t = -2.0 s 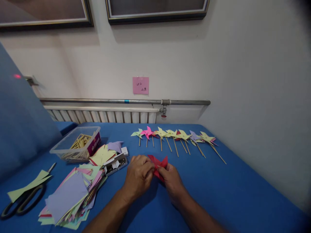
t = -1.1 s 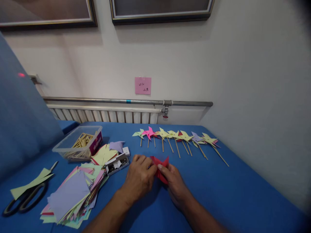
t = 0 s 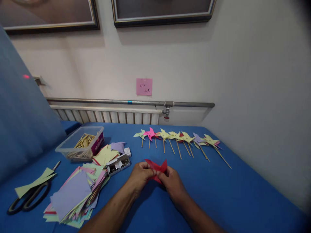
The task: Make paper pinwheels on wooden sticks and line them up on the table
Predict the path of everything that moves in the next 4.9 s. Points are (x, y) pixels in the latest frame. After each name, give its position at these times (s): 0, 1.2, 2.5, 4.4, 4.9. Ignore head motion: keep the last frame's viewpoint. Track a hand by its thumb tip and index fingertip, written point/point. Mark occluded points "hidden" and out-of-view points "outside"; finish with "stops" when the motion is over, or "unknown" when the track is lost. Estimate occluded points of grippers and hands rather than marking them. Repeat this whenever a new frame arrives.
left hand: (157, 172)/(154, 172) (122, 161)/(124, 161) (123, 157)/(125, 160) (152, 166)/(154, 171) (155, 168)/(154, 172)

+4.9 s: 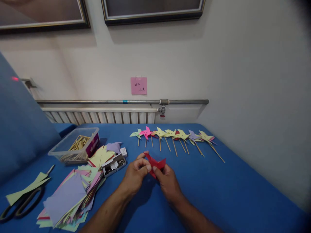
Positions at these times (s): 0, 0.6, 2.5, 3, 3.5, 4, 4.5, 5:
left hand: (150, 166)/(149, 171) (150, 166)/(149, 171) (149, 165)/(148, 169) (152, 164)/(147, 159) (151, 168)/(149, 158) (116, 141)/(117, 139) unknown

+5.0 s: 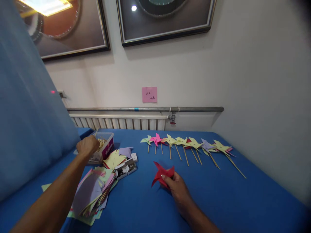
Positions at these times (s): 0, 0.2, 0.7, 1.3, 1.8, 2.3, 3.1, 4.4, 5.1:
red paper pinwheel: (163, 175) (164, 174) (170, 168) (168, 169) (169, 169) (169, 170) (169, 170) (168, 172) (161, 177)
wooden stick: (95, 134) (124, 142) (150, 167) (157, 175) (157, 174) (157, 175) (158, 174) stops
left hand: (97, 142)/(95, 143) (118, 146)/(119, 151) (144, 172)/(146, 172) (152, 177)/(157, 179) (153, 176)/(156, 179) (152, 176)/(156, 181) (152, 176)/(155, 181) (155, 175)/(159, 180) (155, 172)/(158, 177)
right hand: (160, 174)/(161, 173) (161, 172)/(163, 172) (166, 168)/(169, 169) (164, 168)/(167, 170) (165, 168)/(168, 168) (164, 168)/(167, 169) (164, 169)/(167, 169) (163, 172)/(164, 171) (168, 176)/(163, 177)

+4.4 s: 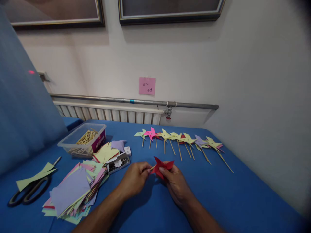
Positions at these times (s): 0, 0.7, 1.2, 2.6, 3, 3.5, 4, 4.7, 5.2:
red paper pinwheel: (163, 167) (156, 173) (157, 174) (157, 174) (158, 172) (168, 163) (167, 163) (145, 143) (145, 144)
wooden stick: (152, 168) (154, 167) (154, 168) (154, 169) (156, 168) (152, 171) (153, 174) (146, 161) (147, 162)
left hand: (149, 169)/(153, 175) (150, 167)/(153, 172) (150, 168)/(152, 174) (149, 169)/(152, 175) (148, 169)/(154, 174) (146, 172)/(147, 177) (147, 176)/(147, 181) (150, 163)/(146, 168) (152, 164)/(147, 170)
right hand: (158, 167)/(159, 166) (164, 171)/(159, 173) (164, 173)/(160, 175) (162, 173)/(159, 175) (162, 171)/(159, 173) (165, 162)/(168, 160) (166, 160)/(168, 160) (146, 182)/(148, 189) (150, 180)/(149, 184)

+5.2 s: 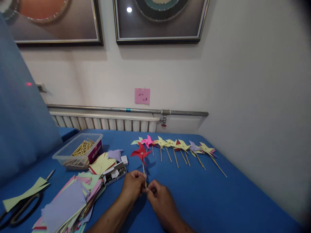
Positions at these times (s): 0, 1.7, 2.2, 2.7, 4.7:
red paper pinwheel: (141, 153) (199, 141) (201, 145) stops
wooden stick: (144, 171) (205, 158) (208, 160) (210, 161) (209, 162)
left hand: (149, 173)/(144, 179) (148, 183)/(147, 189) (148, 184)/(148, 190) (147, 184)/(148, 191) (149, 189)/(149, 192)
right hand: (147, 189)/(146, 194) (206, 167)/(203, 171) (212, 168)/(211, 172) (215, 168)/(214, 171) (135, 201)/(138, 209)

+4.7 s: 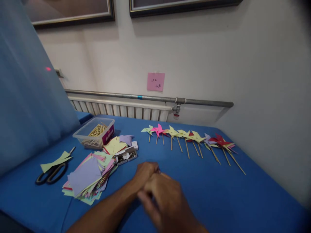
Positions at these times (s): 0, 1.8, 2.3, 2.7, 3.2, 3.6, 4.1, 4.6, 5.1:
purple paper square: (126, 139) (163, 155) (167, 160) (163, 166) (162, 165) (163, 167) (161, 169) (164, 171) (163, 171)
left hand: (157, 174)/(158, 177) (171, 179)/(168, 181) (159, 164)/(162, 162) (162, 166)/(155, 163) (160, 163)/(152, 163) (161, 164)/(153, 164) (156, 159)/(153, 162) (155, 162)/(158, 165) (154, 161)/(155, 165)
right hand: (146, 182)/(148, 189) (177, 153)/(165, 157) (171, 155)/(162, 153) (164, 160)/(160, 160) (164, 159)/(162, 157) (162, 160)/(161, 159) (159, 165)/(161, 161) stops

